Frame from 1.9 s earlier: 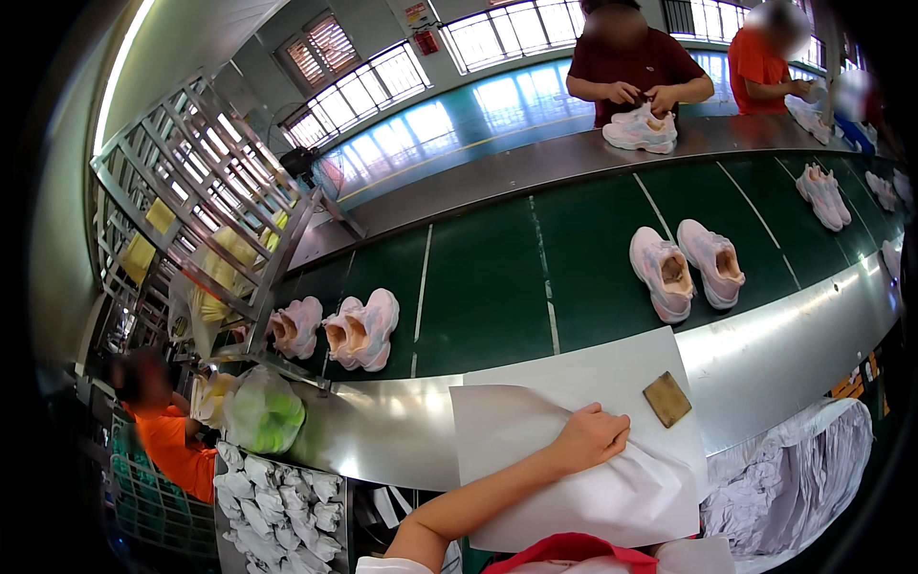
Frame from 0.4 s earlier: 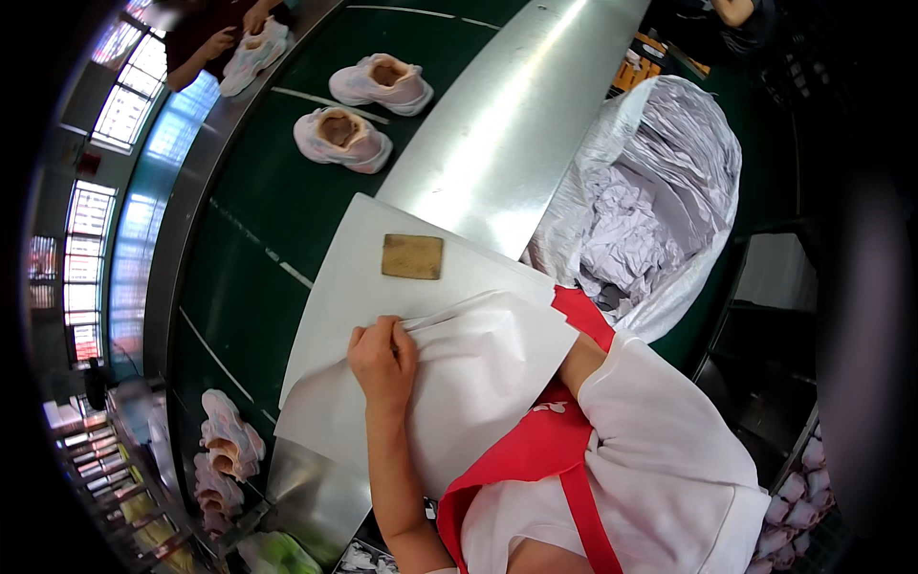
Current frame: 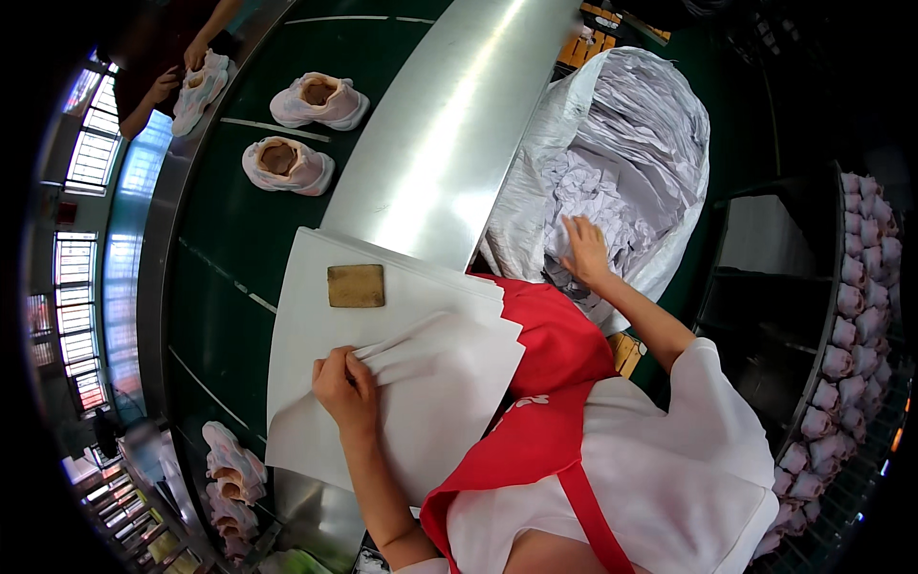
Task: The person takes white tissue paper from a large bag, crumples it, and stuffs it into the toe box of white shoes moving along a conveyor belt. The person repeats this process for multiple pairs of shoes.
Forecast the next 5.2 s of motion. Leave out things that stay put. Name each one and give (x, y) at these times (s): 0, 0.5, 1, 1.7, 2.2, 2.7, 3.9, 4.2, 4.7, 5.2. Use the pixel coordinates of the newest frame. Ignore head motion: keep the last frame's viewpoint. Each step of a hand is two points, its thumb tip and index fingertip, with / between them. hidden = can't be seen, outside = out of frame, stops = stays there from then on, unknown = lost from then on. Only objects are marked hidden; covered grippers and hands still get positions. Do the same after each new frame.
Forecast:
white paper sheet: (409, 395) (412, 394) (410, 401) (405, 403) (408, 401) (396, 430) (335, 512) (345, 470) (307, 431) (348, 465)
crumpled white tissue paper: hidden hidden hidden (584, 214) (615, 187) (477, 126) hidden hidden hidden hidden
left hand: (348, 355)/(354, 353) (346, 355)/(351, 352) (346, 359)/(351, 355) (345, 361)/(350, 356) (348, 360)/(352, 357) (373, 387)/(373, 399) (291, 517)/(244, 479) (307, 464)/(222, 453) (343, 420)/(283, 412) (295, 444)/(320, 384)
right hand: (560, 255)/(558, 225) (600, 240)/(605, 217) (614, 234)/(625, 211) (595, 262)/(592, 251) (660, 178)/(652, 176) (525, 112)/(522, 104) (367, 498)/(268, 448) (331, 449)/(292, 405) (321, 432)/(279, 423) (407, 490)/(394, 505)

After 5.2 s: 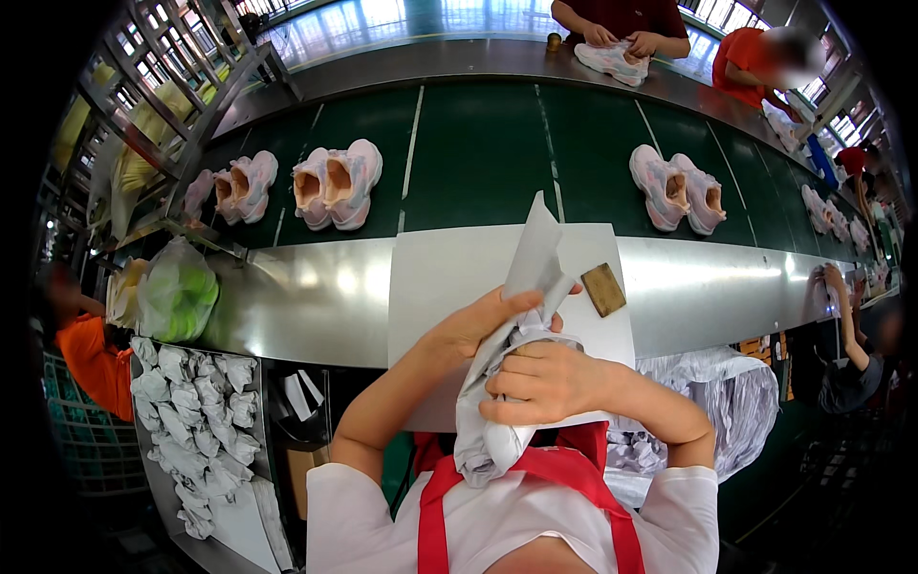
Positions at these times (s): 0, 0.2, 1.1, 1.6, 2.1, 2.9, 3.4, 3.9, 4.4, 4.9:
white paper sheet: (514, 337) (521, 334) (506, 286) (508, 271) (571, 252) (512, 165) (524, 161) (526, 165) stops
white sneaker: (354, 184) (354, 184) (354, 184) (358, 173) (452, 163) (512, 188) (519, 181) (524, 190) (538, 173) (538, 173)
white sneaker: (314, 188) (314, 188) (314, 188) (314, 188) (401, 166) (468, 174) (468, 174) (468, 174) (479, 176) (507, 168)
left hand: (535, 281)/(566, 287) (527, 283)/(550, 285) (488, 229)/(516, 251) (377, 172)/(366, 174) (441, 159)/(438, 154) (513, 149)/(510, 147) (518, 173)/(517, 154) (525, 157)/(523, 149) (479, 165)/(475, 139) (555, 306)/(563, 301)
right hand: (506, 400)/(496, 397) (522, 351)/(536, 322) (487, 330)/(508, 268) (512, 317)/(526, 272) (577, 296)/(592, 258) (504, 192)/(523, 170) (530, 178)/(532, 163) (530, 170)/(533, 153) (601, 250)/(611, 225) (586, 294)/(604, 274)

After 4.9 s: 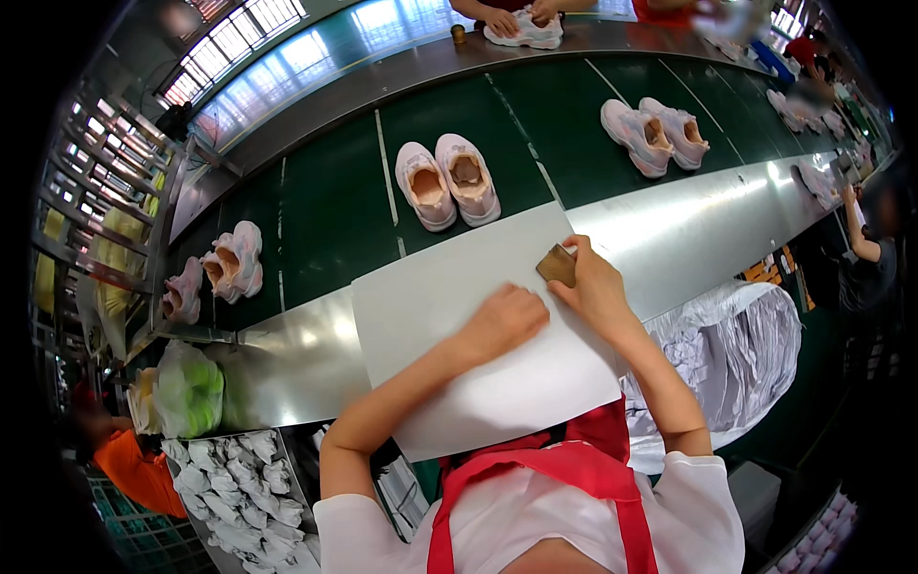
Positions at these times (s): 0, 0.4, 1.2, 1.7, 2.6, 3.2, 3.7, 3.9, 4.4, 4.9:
brown rectangular block: (556, 265) (551, 311) (581, 285) stops
white paper sheet: (480, 337) (493, 340) (505, 382) (509, 382) (513, 386) (567, 397) (541, 384) (491, 376) (533, 243) (551, 314)
crumpled white tissue paper: hidden hidden hidden (652, 385) (730, 350) (522, 338) hidden hidden hidden hidden
left hand: (527, 305)/(533, 298) (530, 311)/(537, 304) (523, 321)/(527, 320) (521, 322)/(523, 322) (524, 321)/(527, 325) (549, 355)/(520, 301) (448, 288)/(429, 279) (423, 309)/(383, 231) (535, 312)/(493, 233) (500, 259)/(538, 255)
right hand: (556, 283)/(568, 256) (561, 318)/(563, 299) (657, 374)/(667, 369) (646, 391)/(650, 385) (760, 348)/(759, 355) (535, 349)/(519, 330) (480, 417)/(541, 304) (466, 398)/(477, 256) (556, 279)/(562, 202) (532, 399)/(520, 405)

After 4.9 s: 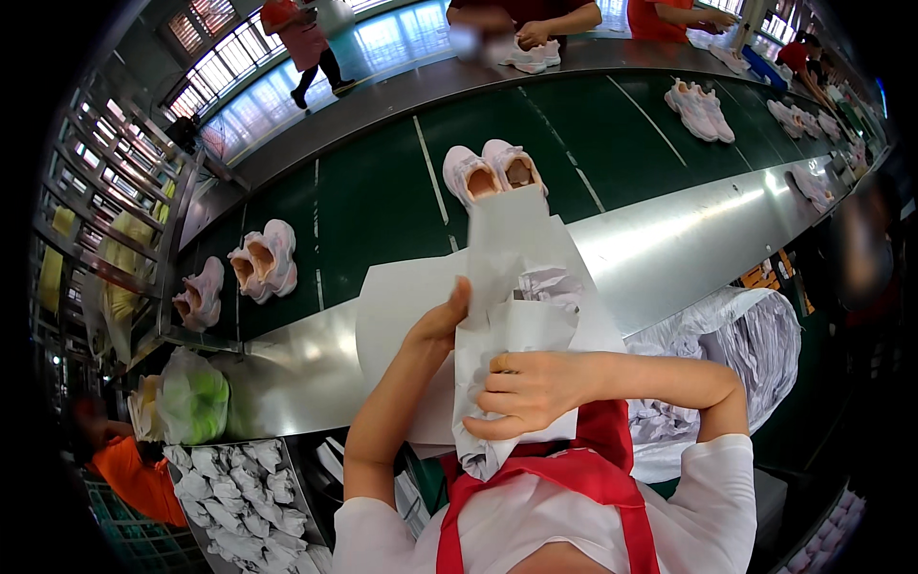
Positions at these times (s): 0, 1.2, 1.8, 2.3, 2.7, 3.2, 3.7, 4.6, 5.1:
brown rectangular block: (546, 301) (546, 301) (546, 301) (546, 301) (546, 301) (546, 301) (543, 287) (527, 282) (518, 298)
white paper sheet: (509, 330) (468, 265) (492, 216) (498, 168) (485, 175) (499, 171) (514, 167) stops
white paper sheet: hidden (474, 357) (474, 357) (474, 357) (474, 357) (474, 357) (474, 357) (484, 387) (472, 378)
white sneaker: (470, 177) (470, 177) (474, 174) (498, 183) (489, 187) (498, 187) (521, 171) stops
left hand: (457, 279)/(506, 274) (449, 235)/(458, 232) (444, 172)/(466, 177) (485, 165)/(479, 154) (486, 170)/(481, 155) (496, 165)/(493, 151) (506, 361)/(515, 309) (513, 328)/(509, 332) (508, 326)/(506, 326)
right hand: (493, 411)/(478, 416) (470, 319)/(483, 243) (515, 248)/(522, 213) (495, 196)/(505, 184) (497, 188)/(496, 178) (497, 171)/(497, 153) (543, 298)/(558, 271) (536, 301)/(535, 281) (518, 536)/(474, 519)

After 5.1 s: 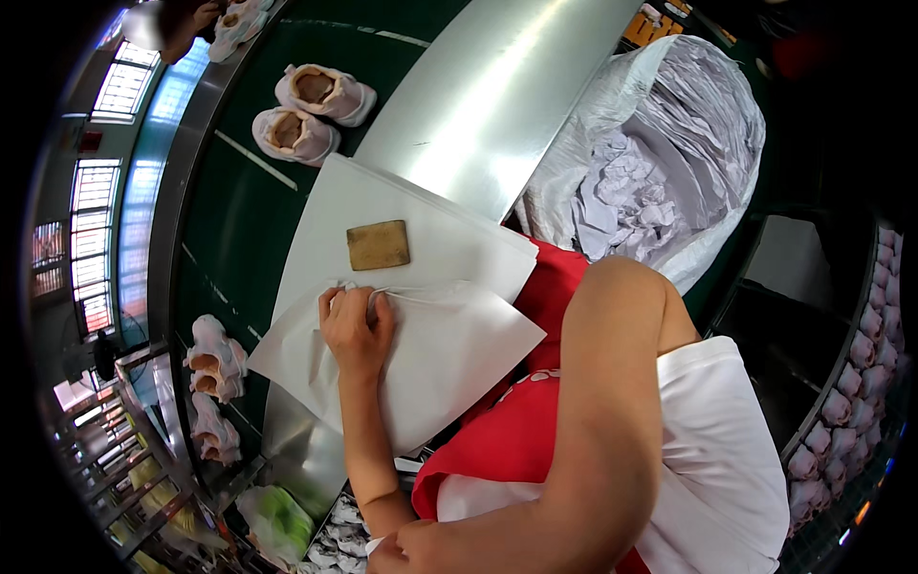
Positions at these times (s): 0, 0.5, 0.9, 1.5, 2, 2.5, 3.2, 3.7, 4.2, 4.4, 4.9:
white paper sheet: (402, 352) (411, 362) (402, 366) (441, 392) (421, 386) (443, 447) (423, 404) (423, 402) (447, 395) (420, 395) (341, 417)
crumpled white tissue paper: hidden (612, 191) (621, 193) (475, 209) (383, 237) (341, 265) (350, 304) (347, 314) (353, 301) (303, 357) hidden
crumpled white tissue paper: hidden hidden hidden hidden hidden hidden (610, 204) (609, 192) (549, 191) (384, 316) hidden
left hand: (379, 298)/(374, 302) (366, 303)/(357, 321) (364, 305)/(353, 324) (431, 336)/(380, 259) (421, 330)/(383, 288) (375, 397)/(352, 402) (325, 365)/(315, 349) (338, 366)/(328, 354) (398, 372)/(384, 364) (342, 374)/(324, 363) (250, 433)/(232, 418)
right hand: (457, 566)/outside (625, 177)/(622, 161) (627, 214)/(627, 207) (530, 236)/(527, 206) (480, 290)/(433, 252) (414, 324)/(388, 277) (597, 182)/(621, 171) (635, 188)/(641, 186) (443, 259)/(420, 247) (345, 381)/(319, 354) (322, 464)/(217, 426)

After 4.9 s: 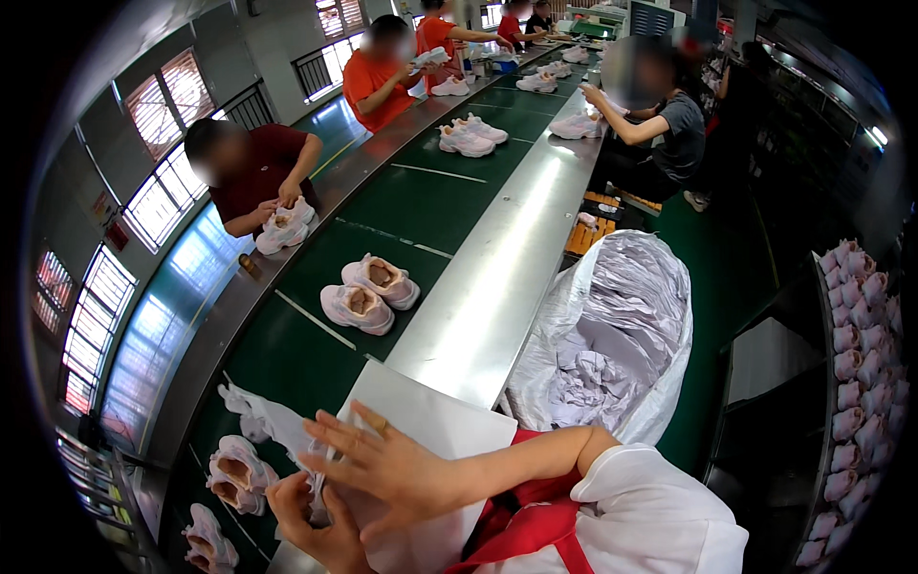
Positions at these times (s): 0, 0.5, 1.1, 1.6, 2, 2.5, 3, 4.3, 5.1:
white paper sheet: (380, 517) (403, 496) (340, 425) (388, 483) (355, 453) (360, 469) (358, 474) (289, 395) (306, 385)
white sneaker: (245, 465) (245, 465) (245, 465) (245, 465) (245, 465) (245, 465) (245, 465) (299, 409) (307, 398)
left hand: (316, 490)/(298, 481) (325, 457)/(260, 444) (335, 472)/(345, 432) (384, 436)/(378, 426) (329, 454)/(336, 426) (334, 453)/(333, 449) (318, 453)/(338, 458) (278, 387)/(285, 393) (299, 386)/(285, 380)
right hand: (367, 531)/(306, 460) (367, 481)/(336, 432) (357, 421)/(326, 398) (424, 524)/(408, 532) (352, 455)/(348, 434) (385, 499)/(351, 440) (391, 498)/(365, 457) (305, 403)/(291, 382) (309, 388)/(296, 367)

